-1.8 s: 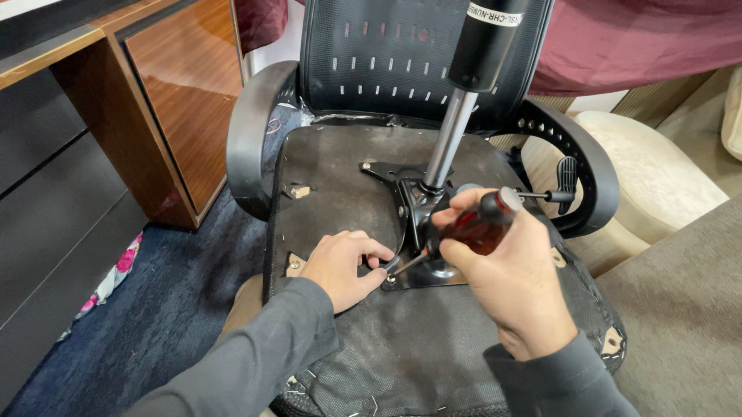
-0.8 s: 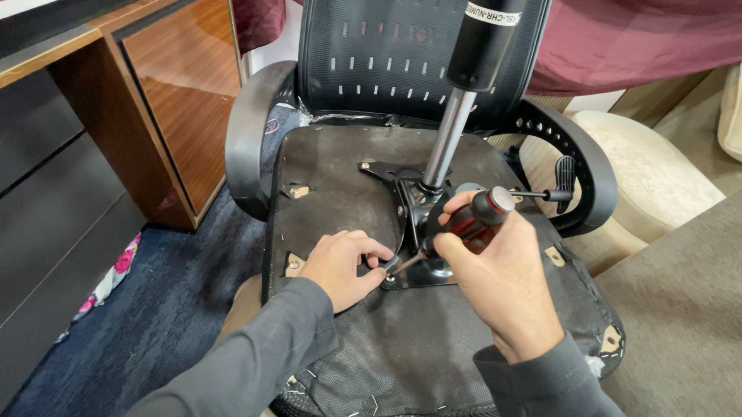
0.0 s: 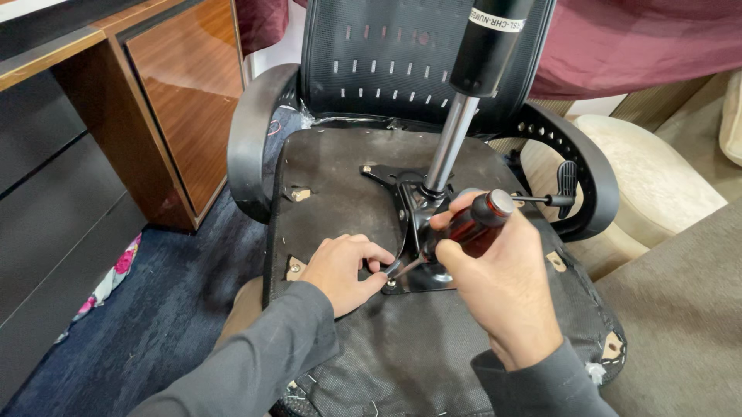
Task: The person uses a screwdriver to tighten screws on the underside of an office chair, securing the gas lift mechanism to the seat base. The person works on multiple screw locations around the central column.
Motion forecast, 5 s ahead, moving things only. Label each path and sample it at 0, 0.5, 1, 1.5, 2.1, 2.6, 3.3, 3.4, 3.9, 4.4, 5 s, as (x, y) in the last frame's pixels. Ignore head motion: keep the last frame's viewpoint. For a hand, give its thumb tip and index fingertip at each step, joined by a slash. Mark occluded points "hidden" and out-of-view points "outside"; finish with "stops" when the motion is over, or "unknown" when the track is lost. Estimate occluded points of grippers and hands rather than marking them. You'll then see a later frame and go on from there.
right hand: (443, 240)/(451, 211) (426, 233)/(438, 235) (433, 238)/(442, 238) (437, 243)/(457, 220) (439, 244)/(446, 242) (437, 240)/(442, 242) (448, 249)/(460, 217) (438, 239)/(454, 224) (433, 240)/(451, 236) (431, 242)/(444, 250) (444, 241)/(458, 215)

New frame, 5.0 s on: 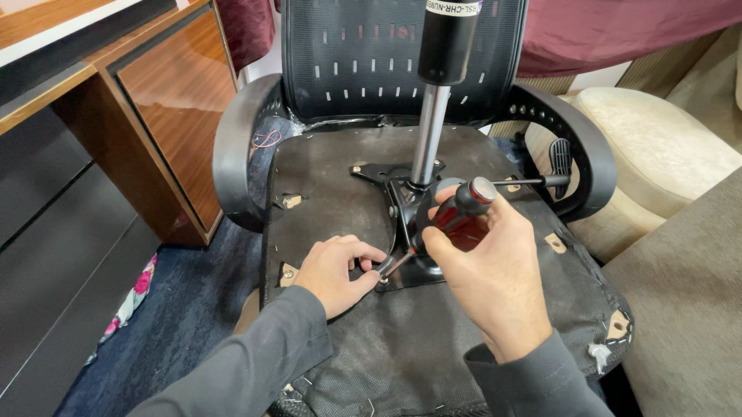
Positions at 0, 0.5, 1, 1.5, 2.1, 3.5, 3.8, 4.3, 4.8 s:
right hand: (427, 233)/(439, 206) (433, 234)/(450, 208) (427, 230)/(448, 224) (411, 236)/(420, 240) (425, 245)/(430, 210) (419, 234)/(429, 221) (420, 234)/(428, 223) (423, 237)/(433, 213) (432, 231)/(443, 200)

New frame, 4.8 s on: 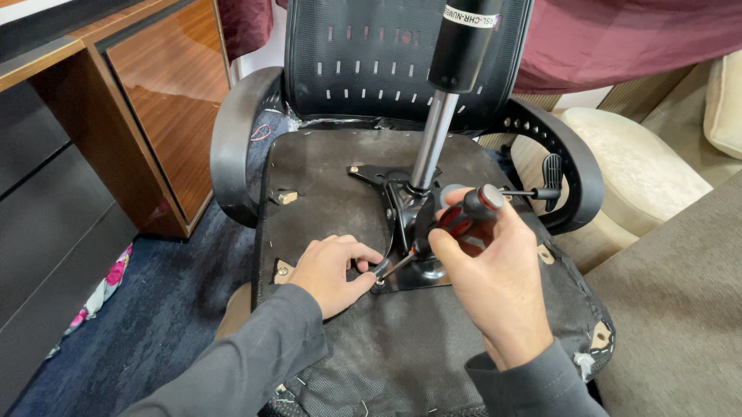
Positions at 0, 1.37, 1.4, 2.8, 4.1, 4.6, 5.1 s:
right hand: (434, 235)/(447, 205) (425, 238)/(435, 224) (425, 239)/(437, 221) (433, 244)/(445, 212) (416, 245)/(428, 220) (415, 243)/(425, 222) (410, 229)/(425, 228)

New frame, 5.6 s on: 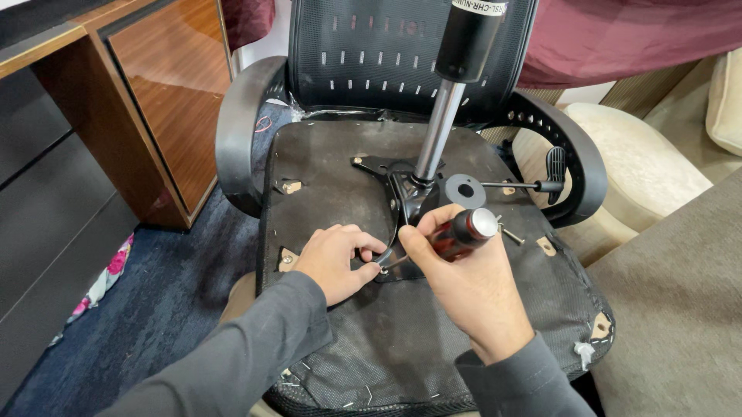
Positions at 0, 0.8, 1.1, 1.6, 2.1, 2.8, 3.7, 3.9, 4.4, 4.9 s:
red and black screwdriver: (454, 235) (453, 216) (465, 214) (463, 214) (456, 216) (459, 217) stops
right hand: (403, 235)/(420, 234) (415, 229)/(426, 213) (436, 236)/(443, 202) (426, 225)/(437, 218) (420, 232)/(432, 216) (421, 234)/(433, 216) (433, 230)/(444, 199) (426, 230)/(438, 218) (435, 233)/(447, 198) (424, 228)/(437, 215)

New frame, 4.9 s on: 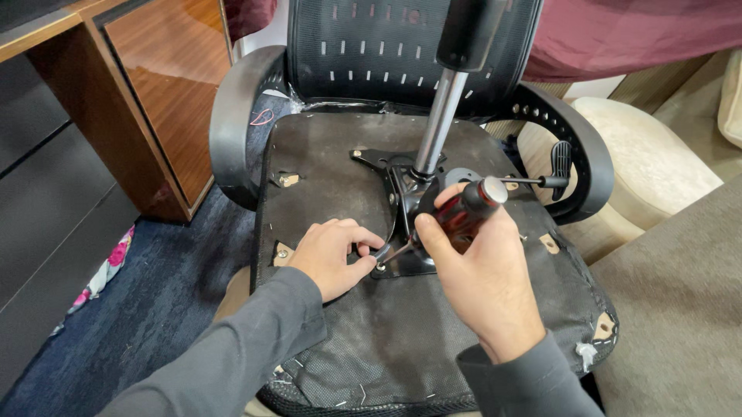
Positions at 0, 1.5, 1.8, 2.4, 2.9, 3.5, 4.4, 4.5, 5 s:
right hand: (422, 224)/(436, 211) (417, 235)/(433, 212) (425, 219)/(440, 196) (423, 221)/(440, 193) (424, 220)/(434, 202) (420, 222)/(425, 211) (419, 226)/(428, 203) (424, 227)/(428, 198) (412, 231)/(420, 229)

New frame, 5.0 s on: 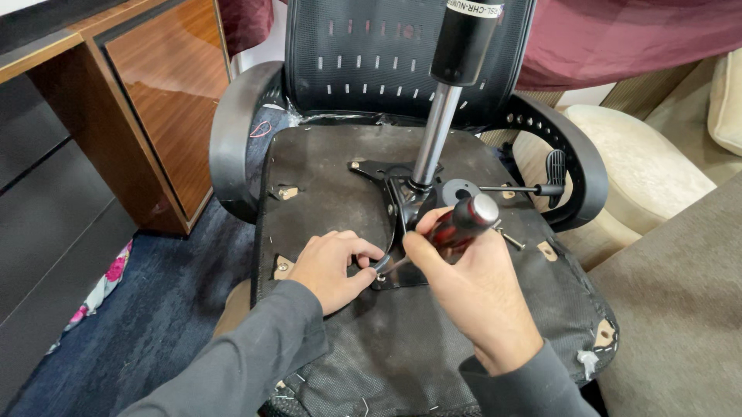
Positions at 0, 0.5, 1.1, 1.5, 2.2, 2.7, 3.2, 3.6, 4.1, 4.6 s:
red and black screwdriver: (452, 229) (461, 227) (457, 218) (459, 225) (460, 220) (450, 224) (456, 219) (457, 232) (455, 218) (449, 214)
right hand: (410, 244)/(418, 241) (422, 238)/(433, 229) (425, 235)/(434, 215) (419, 234)/(430, 223) (425, 228)/(443, 207) (417, 245)/(433, 216) (420, 236)/(432, 214) (415, 243)/(420, 237) (432, 237)/(446, 197) (411, 240)/(422, 211)

